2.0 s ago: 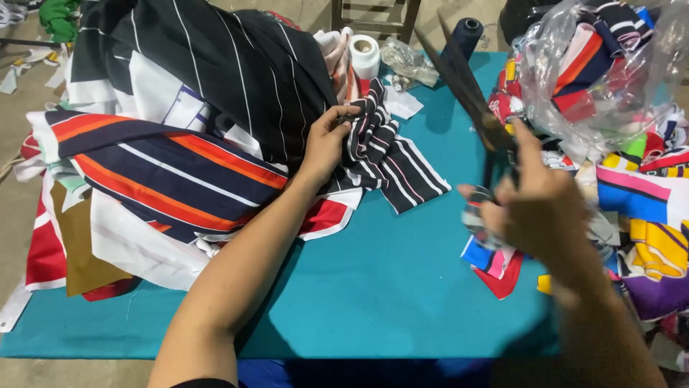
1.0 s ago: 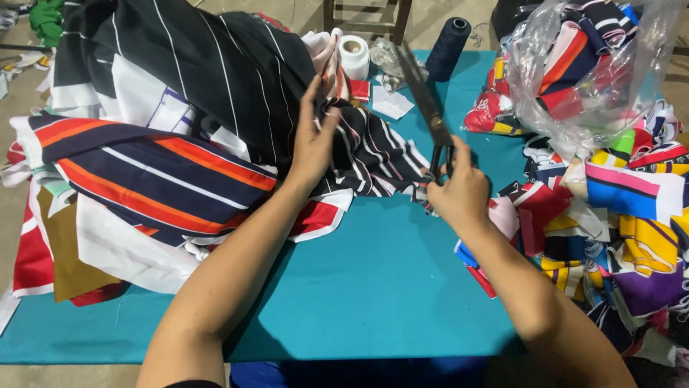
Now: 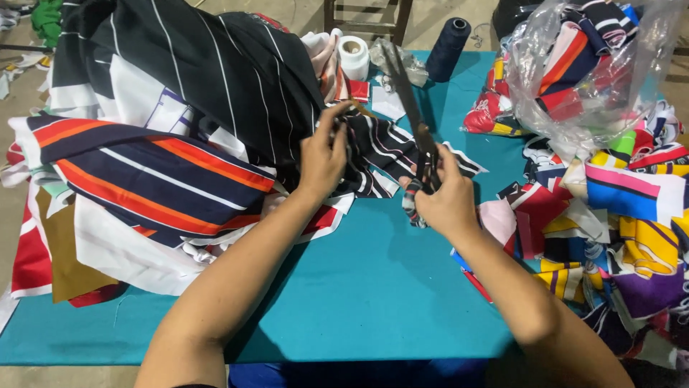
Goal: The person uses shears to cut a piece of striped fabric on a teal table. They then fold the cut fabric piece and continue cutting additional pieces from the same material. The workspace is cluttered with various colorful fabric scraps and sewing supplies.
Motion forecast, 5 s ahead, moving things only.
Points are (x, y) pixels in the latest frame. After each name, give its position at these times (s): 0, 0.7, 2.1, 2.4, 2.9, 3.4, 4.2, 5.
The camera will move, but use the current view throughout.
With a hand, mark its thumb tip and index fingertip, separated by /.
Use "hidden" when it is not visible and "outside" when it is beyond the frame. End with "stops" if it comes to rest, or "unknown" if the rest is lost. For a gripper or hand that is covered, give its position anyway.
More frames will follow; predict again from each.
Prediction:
large black shears: (423, 138) (412, 149) (407, 159) (409, 161) (406, 174) (427, 154) (424, 162) (450, 162)
black and white striped fabric strip: (371, 149) (367, 149) (358, 145) (355, 127) (352, 145) (367, 134) (372, 148) (388, 146)
black and white striped fabric piece: (452, 162) (452, 164) (453, 164) (455, 165) (448, 164) (451, 160) (450, 166) (426, 174)
left hand: (344, 129)/(351, 102) (327, 126)/(338, 116) (327, 115)/(326, 93) (360, 149)/(378, 158) (319, 120)/(335, 97) (344, 145)/(366, 142) (342, 162)/(373, 156) (393, 127)/(406, 110)
right hand: (401, 182)/(432, 146) (433, 192)/(398, 172) (421, 172)/(381, 197) (428, 186)/(391, 213) (470, 188)/(407, 206) (475, 168)/(419, 158) (472, 176)/(416, 166) (457, 180)/(433, 156)

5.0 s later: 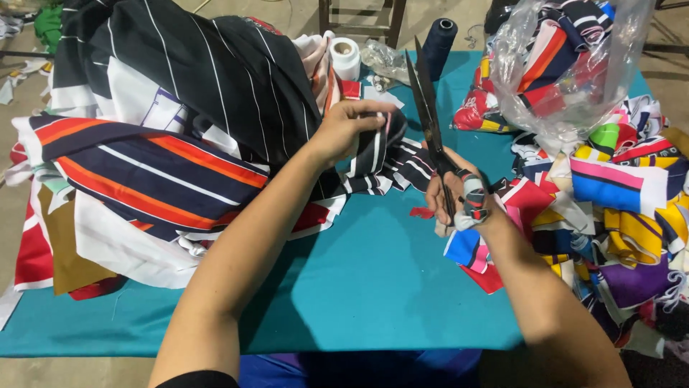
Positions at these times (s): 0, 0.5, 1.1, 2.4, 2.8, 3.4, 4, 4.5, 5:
large black shears: (437, 154) (406, 179) (392, 164) (384, 172) (383, 170) stops
black and white striped fabric strip: (377, 140) (353, 134) (350, 134) (359, 123) (359, 122) (347, 121) (350, 112) stops
black and white striped fabric piece: (415, 166) (436, 159) (433, 159) (431, 161) (432, 162) (430, 160) stops
left hand: (382, 121)/(394, 104) (350, 111)/(341, 75) (355, 121)/(344, 79) (369, 133)/(350, 78) (368, 133)/(350, 76) (352, 109)/(341, 68) (363, 117)/(349, 68) (368, 124)/(353, 70) (368, 124)/(354, 70)
right hand: (443, 171)/(421, 149) (449, 182)/(408, 217) (429, 167)/(395, 192) (382, 191)/(379, 171) (377, 195)/(375, 173) (383, 198)/(375, 174) (381, 197)/(375, 174) (378, 198)/(375, 173) (373, 198)/(376, 172)

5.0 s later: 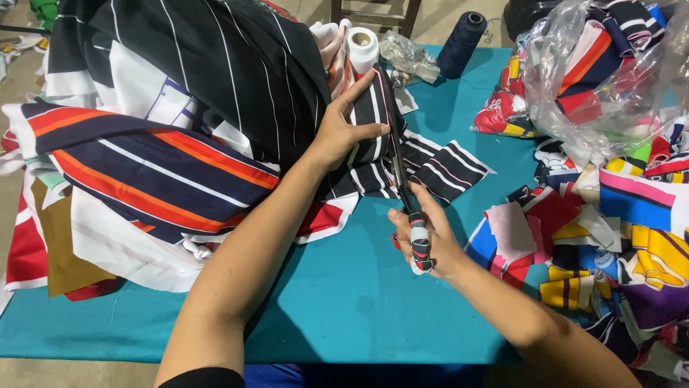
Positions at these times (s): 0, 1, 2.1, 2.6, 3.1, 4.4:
black and white striped fabric strip: (372, 121) (379, 124) (381, 126) (378, 136) (370, 125) (380, 133)
left hand: (388, 131)/(375, 72) (392, 144)/(381, 74) (393, 145)/(384, 75) (381, 97)/(365, 81) (364, 91)/(368, 93) (381, 104)/(381, 112)
right hand: (391, 213)/(393, 182) (398, 208)/(400, 182) (405, 204)/(397, 180) (398, 210)/(398, 178) stops

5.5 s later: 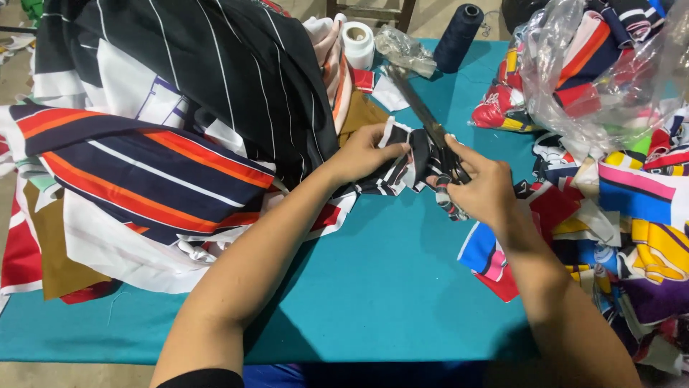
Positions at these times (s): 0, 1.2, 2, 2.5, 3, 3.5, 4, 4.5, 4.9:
large black shears: (438, 140) (445, 156) stops
black and white striped fabric strip: (396, 156) (405, 158) (418, 159) (411, 161) (384, 208) (394, 252) (401, 210) (368, 245) (364, 241)
black and white striped fabric piece: (428, 164) (407, 162) stops
left hand: (410, 149)/(407, 148) (408, 154)/(405, 153) (431, 154)/(407, 156) (414, 133)/(412, 144) (375, 101)/(375, 110) (477, 189)/(470, 191) (346, 147)/(337, 135) (361, 237)/(365, 205) (349, 235)/(353, 222)
right hand: (452, 181)/(450, 136) (432, 202)/(428, 172) (448, 166)/(438, 174) (412, 181)/(404, 177) (407, 208)/(414, 188) (420, 198)/(429, 174) (418, 236)/(405, 230) (356, 252)/(334, 233) (396, 233)/(398, 196)

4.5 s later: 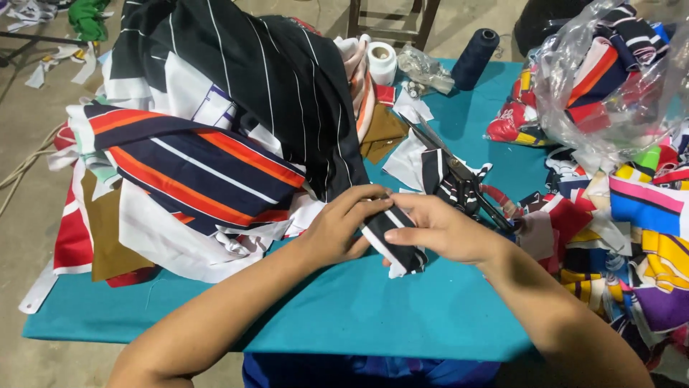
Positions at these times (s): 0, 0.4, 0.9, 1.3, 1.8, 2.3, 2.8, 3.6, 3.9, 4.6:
black and white striped fabric strip: (394, 237) (391, 234) (402, 238) (412, 232) (401, 235) (397, 229) (392, 207) (401, 226) (397, 214) (402, 211)
left hand: (387, 230)/(392, 201) (377, 227)/(380, 218) (391, 245)/(388, 233) (406, 254)/(408, 241) (385, 207)/(397, 200) (396, 209)/(402, 214) (367, 184)/(377, 189) (402, 221)/(408, 207) (380, 193)/(387, 194) (393, 209)/(403, 181)
right hand: (384, 241)/(364, 224) (420, 227)/(425, 192) (473, 224)/(477, 218) (498, 204)/(469, 178) (404, 206)/(409, 212) (395, 227)/(392, 217) (396, 217)/(411, 230) (403, 212)/(393, 220) (403, 218)/(396, 217) (406, 214)/(400, 213)

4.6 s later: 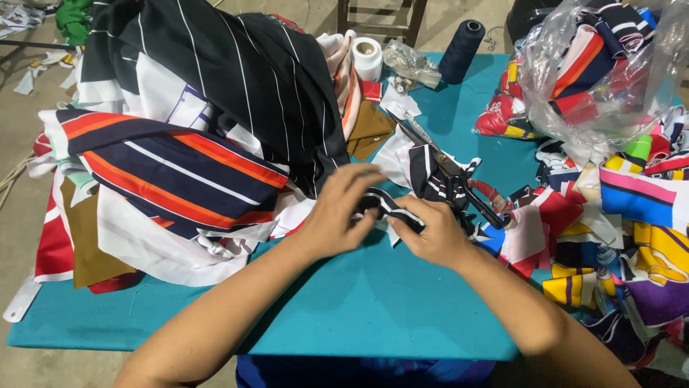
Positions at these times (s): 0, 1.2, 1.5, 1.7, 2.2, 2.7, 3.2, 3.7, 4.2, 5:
black and white striped fabric strip: (388, 209) (386, 225) (387, 213) (390, 214) (383, 209) (384, 212) (383, 208) (397, 201) (418, 183) (419, 179)
left hand: (378, 208)/(387, 179) (374, 229)/(383, 223) (372, 222)/(381, 215) (377, 232)/(379, 225) (375, 231)/(392, 223) (390, 221)/(387, 216) (387, 213)/(382, 219) (384, 212)/(380, 219) (365, 195)/(369, 202) (365, 191)/(356, 197)
right hand: (392, 213)/(386, 212) (396, 201)/(392, 194) (405, 191)/(401, 191) (407, 194)/(405, 194) (399, 201)/(395, 202) (397, 199)/(392, 197) (385, 222)/(388, 192) (432, 186)/(425, 177) (478, 158)/(473, 149) (484, 150)/(484, 140)

